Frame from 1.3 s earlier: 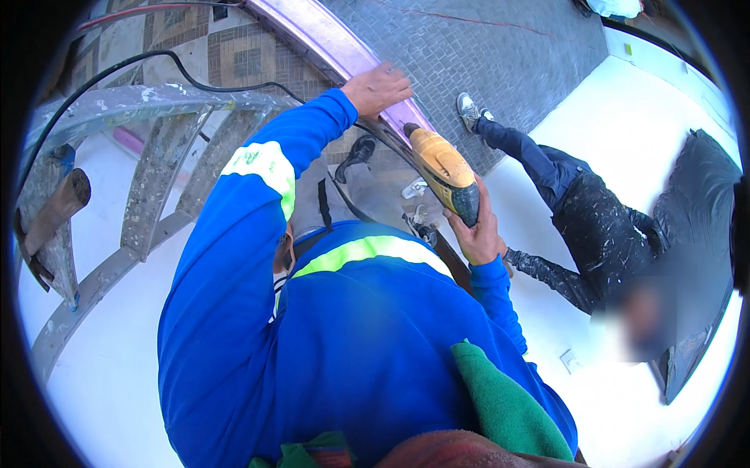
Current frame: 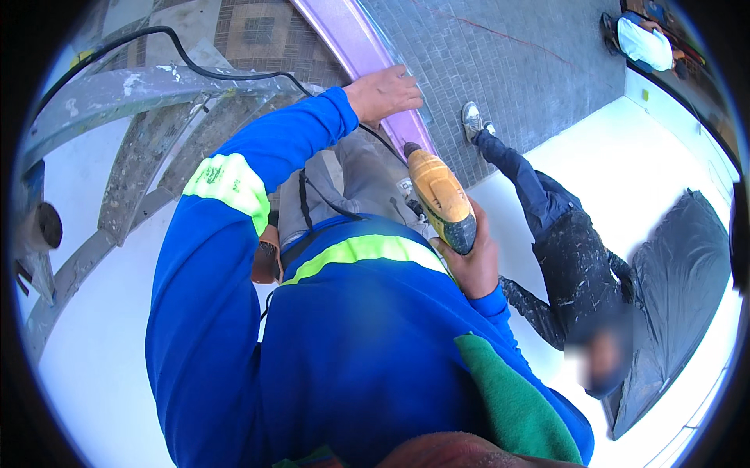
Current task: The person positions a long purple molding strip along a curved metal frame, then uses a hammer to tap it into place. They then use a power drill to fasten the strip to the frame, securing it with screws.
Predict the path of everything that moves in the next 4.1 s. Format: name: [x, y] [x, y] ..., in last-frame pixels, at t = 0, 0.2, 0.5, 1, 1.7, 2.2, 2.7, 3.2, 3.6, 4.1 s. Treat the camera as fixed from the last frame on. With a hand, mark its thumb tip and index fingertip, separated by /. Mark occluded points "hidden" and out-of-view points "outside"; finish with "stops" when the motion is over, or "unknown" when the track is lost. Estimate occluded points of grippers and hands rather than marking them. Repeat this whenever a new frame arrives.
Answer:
left hand: [380, 118]/[412, 103] [392, 112]/[413, 106] [399, 108]/[416, 107] [400, 106]/[415, 106] [397, 106]/[415, 105] [400, 106]/[414, 106] [394, 144]/[379, 123] [405, 143]/[406, 146] [405, 144]/[404, 141] [396, 132]/[396, 128]
right hand: [436, 243]/[467, 201] [432, 244]/[464, 201] [428, 247]/[461, 205] [426, 245]/[460, 203] [435, 239]/[467, 199] [437, 238]/[466, 195] [441, 235]/[470, 190] [443, 232]/[471, 185] [450, 232]/[475, 185] [449, 234]/[476, 186]

